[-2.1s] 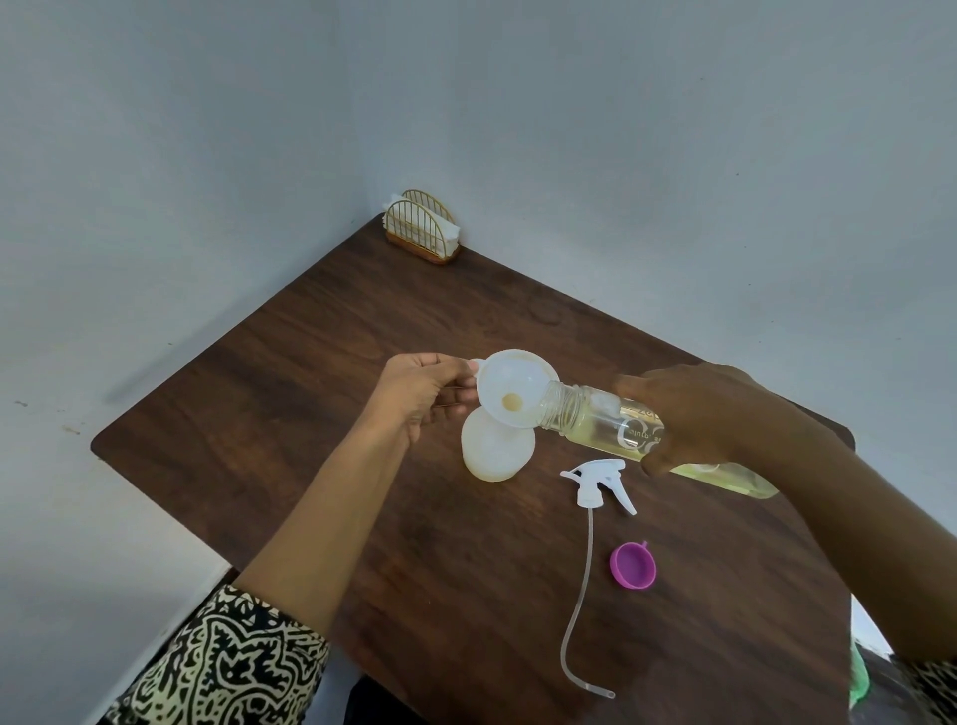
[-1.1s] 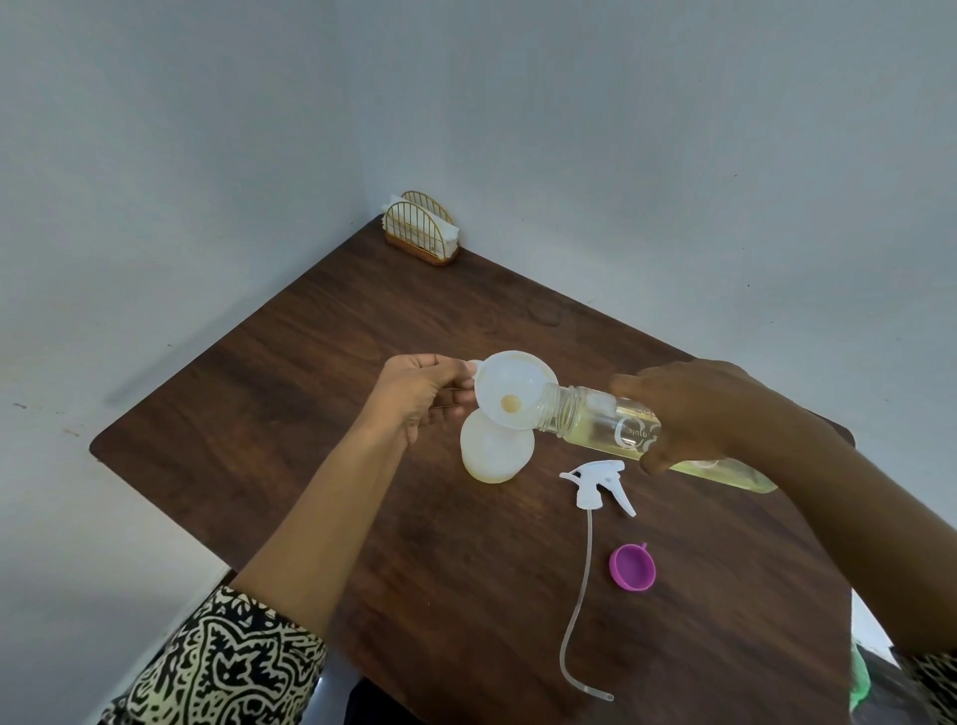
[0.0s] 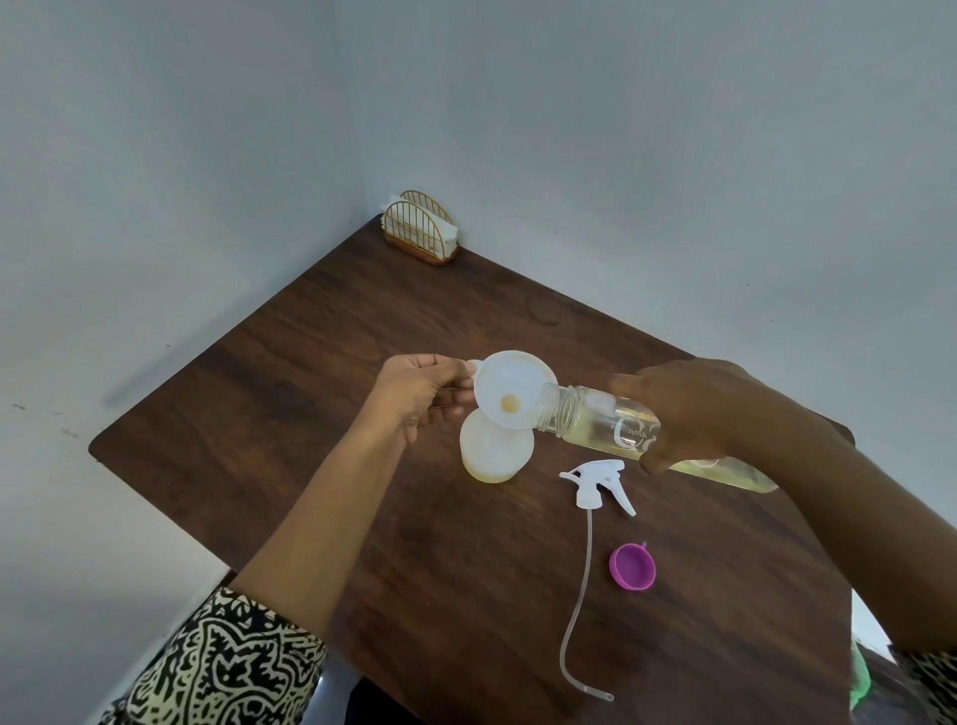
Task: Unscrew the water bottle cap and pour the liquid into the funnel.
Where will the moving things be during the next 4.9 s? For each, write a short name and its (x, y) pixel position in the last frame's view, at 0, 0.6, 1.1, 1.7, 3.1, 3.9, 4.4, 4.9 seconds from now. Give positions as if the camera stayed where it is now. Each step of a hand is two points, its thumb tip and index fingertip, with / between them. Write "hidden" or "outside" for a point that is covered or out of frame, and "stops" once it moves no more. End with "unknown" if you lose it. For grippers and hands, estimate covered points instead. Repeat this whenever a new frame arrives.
right hand: (633, 460)/(609, 397) (638, 461)/(624, 402) (639, 463)/(624, 406) (635, 465)/(617, 404) (639, 467)/(626, 406) (630, 474)/(620, 414) (625, 477)/(622, 419) (632, 472)/(622, 408)

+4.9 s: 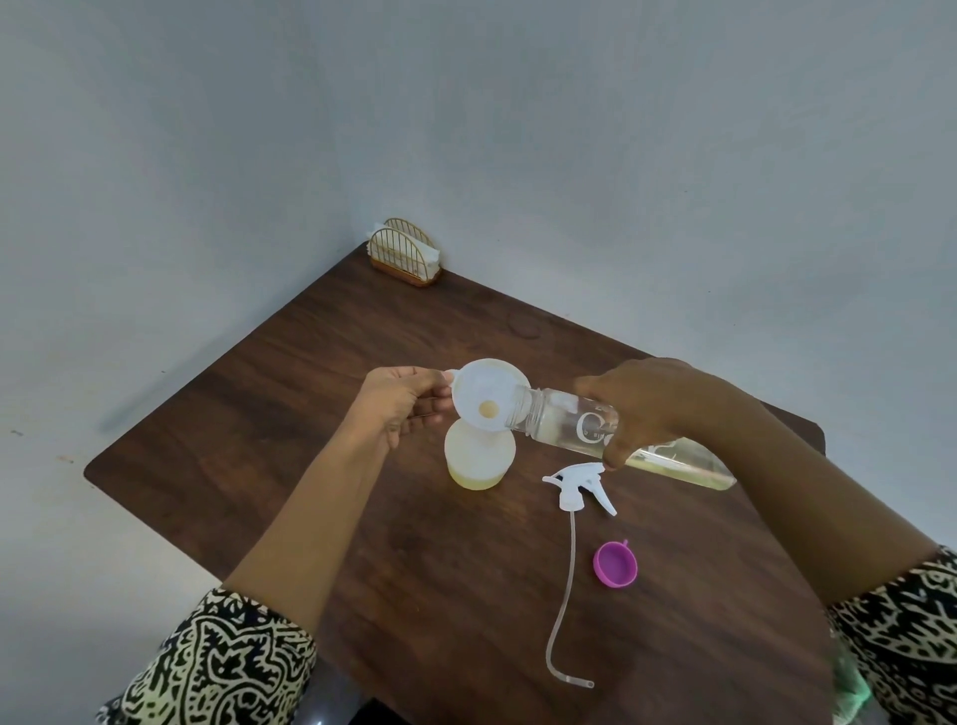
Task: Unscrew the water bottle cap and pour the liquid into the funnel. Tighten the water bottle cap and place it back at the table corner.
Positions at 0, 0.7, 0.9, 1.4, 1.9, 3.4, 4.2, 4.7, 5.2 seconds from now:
clear water bottle: (616, 437) (612, 438) (607, 442) (587, 408) (604, 361) (455, 445) (429, 409) (364, 344) (345, 333)
purple bottle cap: (615, 564) (615, 564) (615, 564) (615, 564) (615, 564) (604, 563) (525, 226) (363, 178) (356, 196)
left hand: (448, 378)/(448, 382) (446, 379)/(446, 384) (446, 379)/(447, 383) (452, 376)/(450, 381) (448, 364)/(446, 371) (511, 447)/(486, 386) (485, 400)/(464, 362) (414, 325)/(409, 295) (398, 311)/(388, 281)
right hand: (601, 466)/(588, 406) (600, 466)/(589, 408) (595, 472)/(591, 417) (572, 438)/(572, 369) (576, 385)/(595, 310) (601, 583)/(598, 543) (535, 236)/(556, 223) (361, 197)/(333, 138) (300, 212)/(384, 194)

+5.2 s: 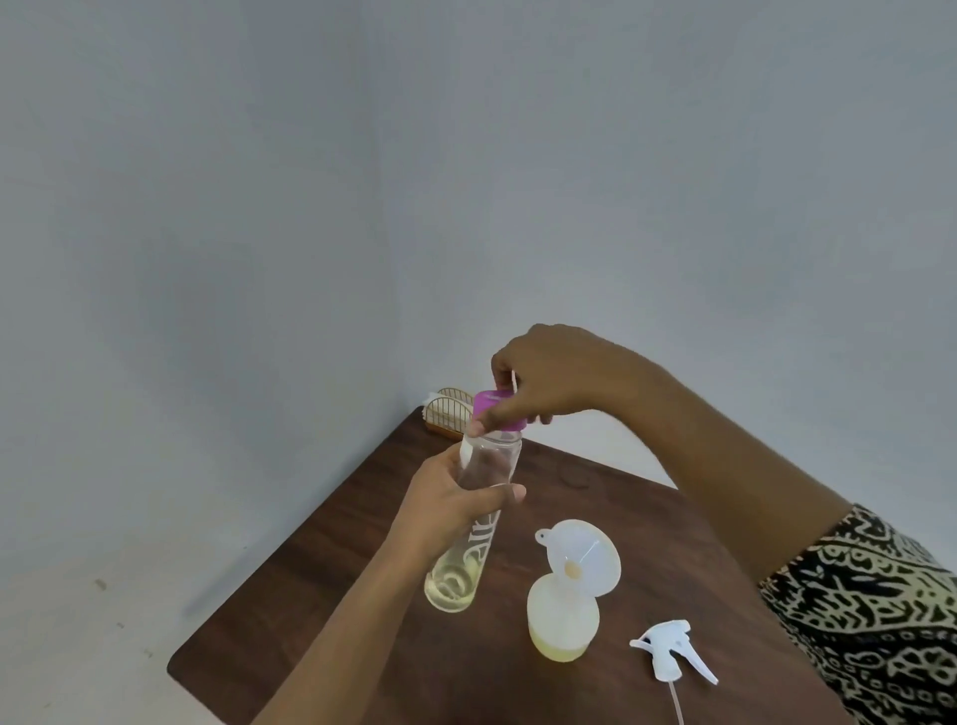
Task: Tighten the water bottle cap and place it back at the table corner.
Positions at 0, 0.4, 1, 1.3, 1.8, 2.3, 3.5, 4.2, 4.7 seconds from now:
clear water bottle: (477, 511) (461, 497) (461, 493) (460, 488) (466, 487) (471, 483) (486, 411) (545, 415) (530, 411)
purple bottle cap: (498, 410) (478, 398) (487, 417) (474, 401) (480, 400) (486, 396) (482, 341) (553, 372) (536, 378)
left hand: (523, 490)/(505, 464) (505, 475)/(489, 453) (510, 482)/(490, 455) (507, 477)/(489, 449) (507, 477)/(493, 445) (511, 473)/(499, 438) (526, 395)/(500, 373) (515, 496)/(486, 470) (516, 566)/(484, 507)
right hand: (463, 426)/(507, 402) (460, 413)/(504, 391) (446, 410)/(511, 416) (483, 393)/(463, 383) (491, 423)/(452, 391) (495, 413)/(457, 375) (501, 463)/(491, 407) (531, 444)/(540, 416) (517, 432)/(535, 415)

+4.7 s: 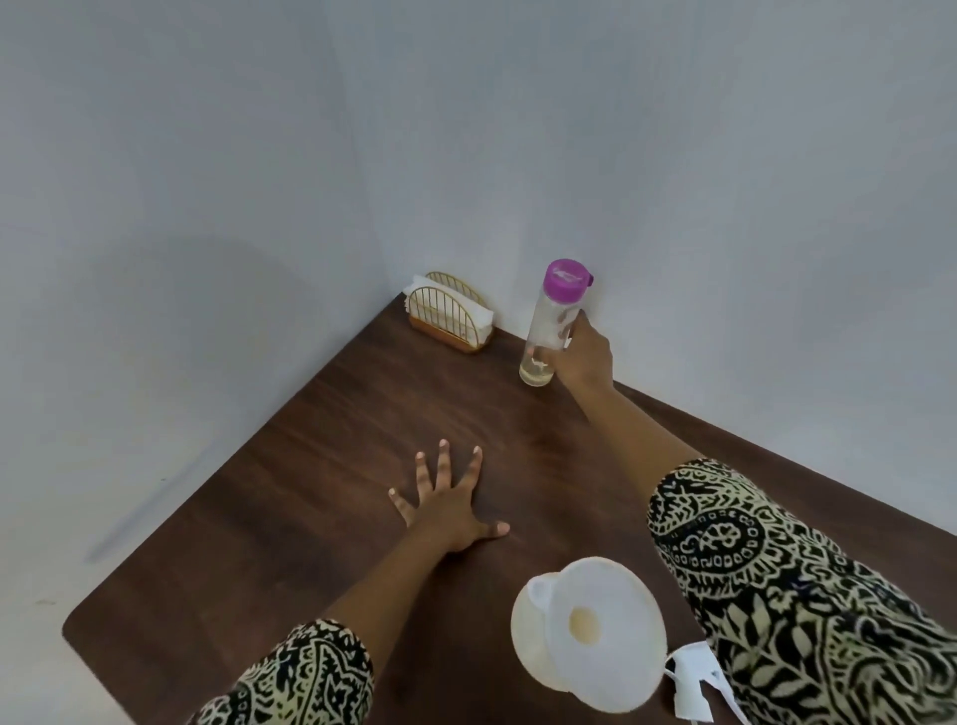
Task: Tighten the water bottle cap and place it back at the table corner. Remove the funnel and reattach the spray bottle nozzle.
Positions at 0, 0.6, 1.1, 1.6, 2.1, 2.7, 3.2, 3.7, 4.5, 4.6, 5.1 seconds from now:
white plastic funnel: (604, 632) (604, 632) (604, 632) (604, 632) (601, 611) (620, 619) (610, 613) (666, 577) (620, 383) (613, 392) (605, 398)
translucent white spray bottle: (547, 637) (547, 637) (547, 637) (547, 637) (547, 637) (547, 637) (547, 637) (547, 637) (570, 634) (566, 633) (563, 630)
left hand: (508, 528)/(475, 444) (510, 527)/(476, 445) (488, 580)/(487, 501) outside/(519, 564) (529, 587)/(524, 553) (538, 583)/(545, 590) (538, 584)/(544, 586) (566, 527)/(571, 537) (605, 702)/(586, 586) (597, 698)/(582, 585) (593, 690)/(576, 583)
right hand: (529, 351)/(560, 326) (534, 357)/(577, 324) (717, 618)/(742, 633) (688, 632)/(680, 636) (667, 604)/(659, 600) (697, 600)/(687, 594) (675, 599)/(662, 596) (643, 584)/(605, 584) (651, 381)/(657, 380) (641, 384)/(646, 375) (622, 373)/(622, 363)

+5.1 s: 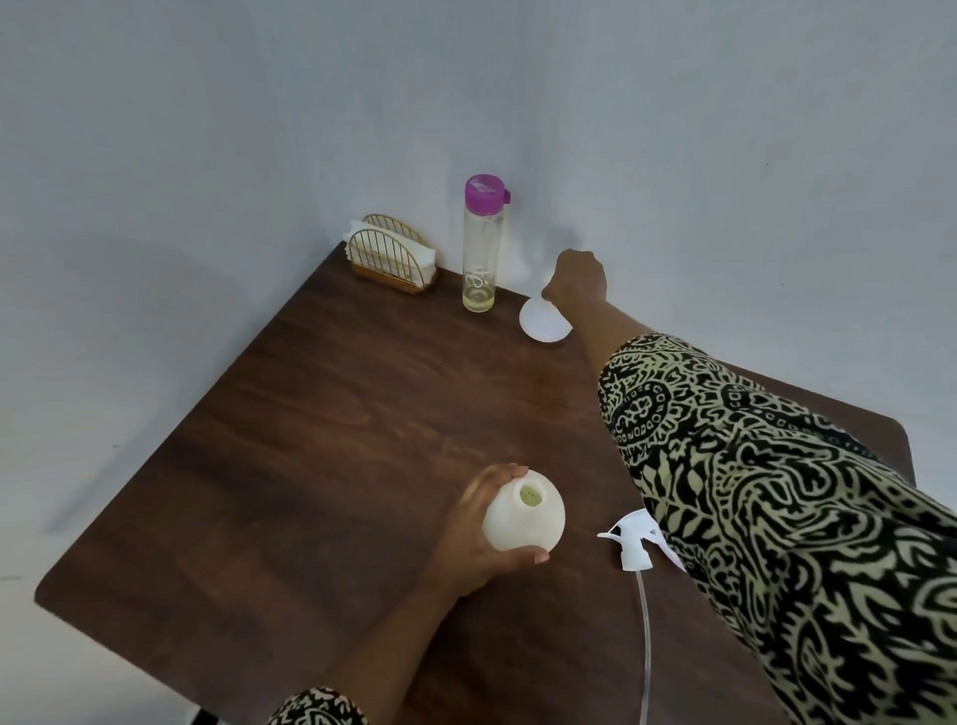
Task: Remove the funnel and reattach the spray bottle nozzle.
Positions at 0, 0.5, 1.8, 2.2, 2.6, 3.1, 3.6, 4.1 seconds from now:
white spray nozzle with tube: (637, 537) (637, 537) (897, 321) (783, 347) (778, 357) (570, 420) (555, 458) (541, 463)
right hand: (559, 292)/(558, 283) (537, 290)/(566, 268) (895, 337)/(871, 338) (773, 350)/(766, 357) (770, 383)/(752, 367) (564, 479)/(554, 437) (545, 500)/(530, 464) (526, 510)/(528, 485)

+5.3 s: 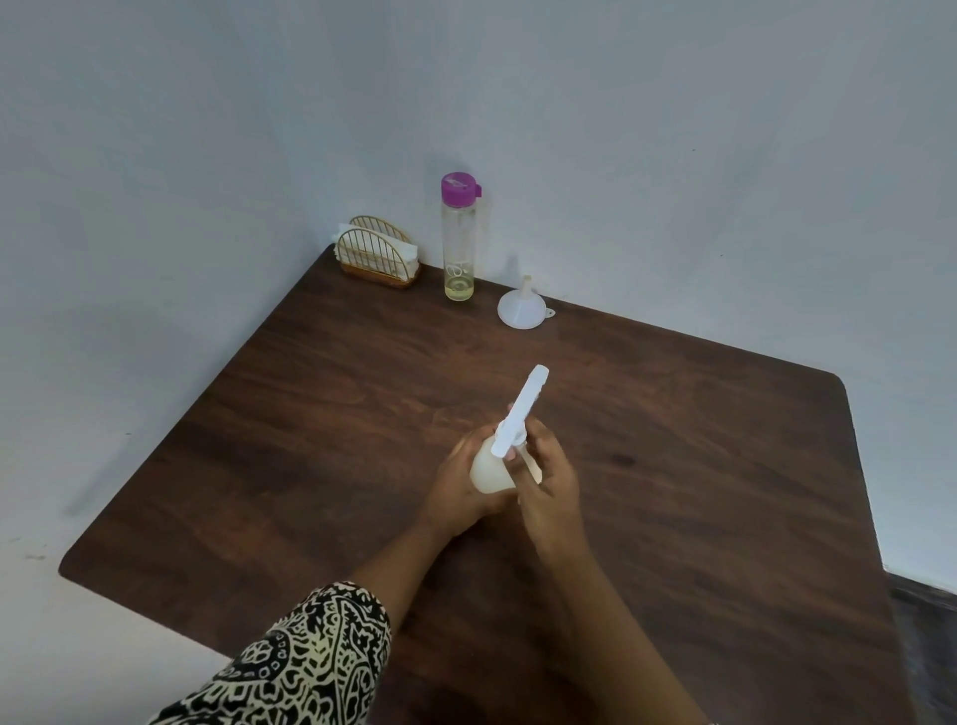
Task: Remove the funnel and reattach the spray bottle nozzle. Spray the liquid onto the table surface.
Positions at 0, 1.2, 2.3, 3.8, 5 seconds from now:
white spray nozzle with tube: (519, 414) (523, 419) (521, 423) (547, 416) (558, 516)
translucent white spray bottle: (499, 468) (502, 467) (499, 470) (520, 485) (565, 663)
left hand: (525, 488)/(505, 429) (527, 494)/(508, 433) (522, 495)/(506, 431) (543, 522)/(507, 449) (439, 529)/(415, 472)
right hand: (502, 445)/(510, 415) (508, 448)/(503, 418) (498, 443)/(500, 441) (508, 435)/(534, 397) (538, 558)/(530, 556)

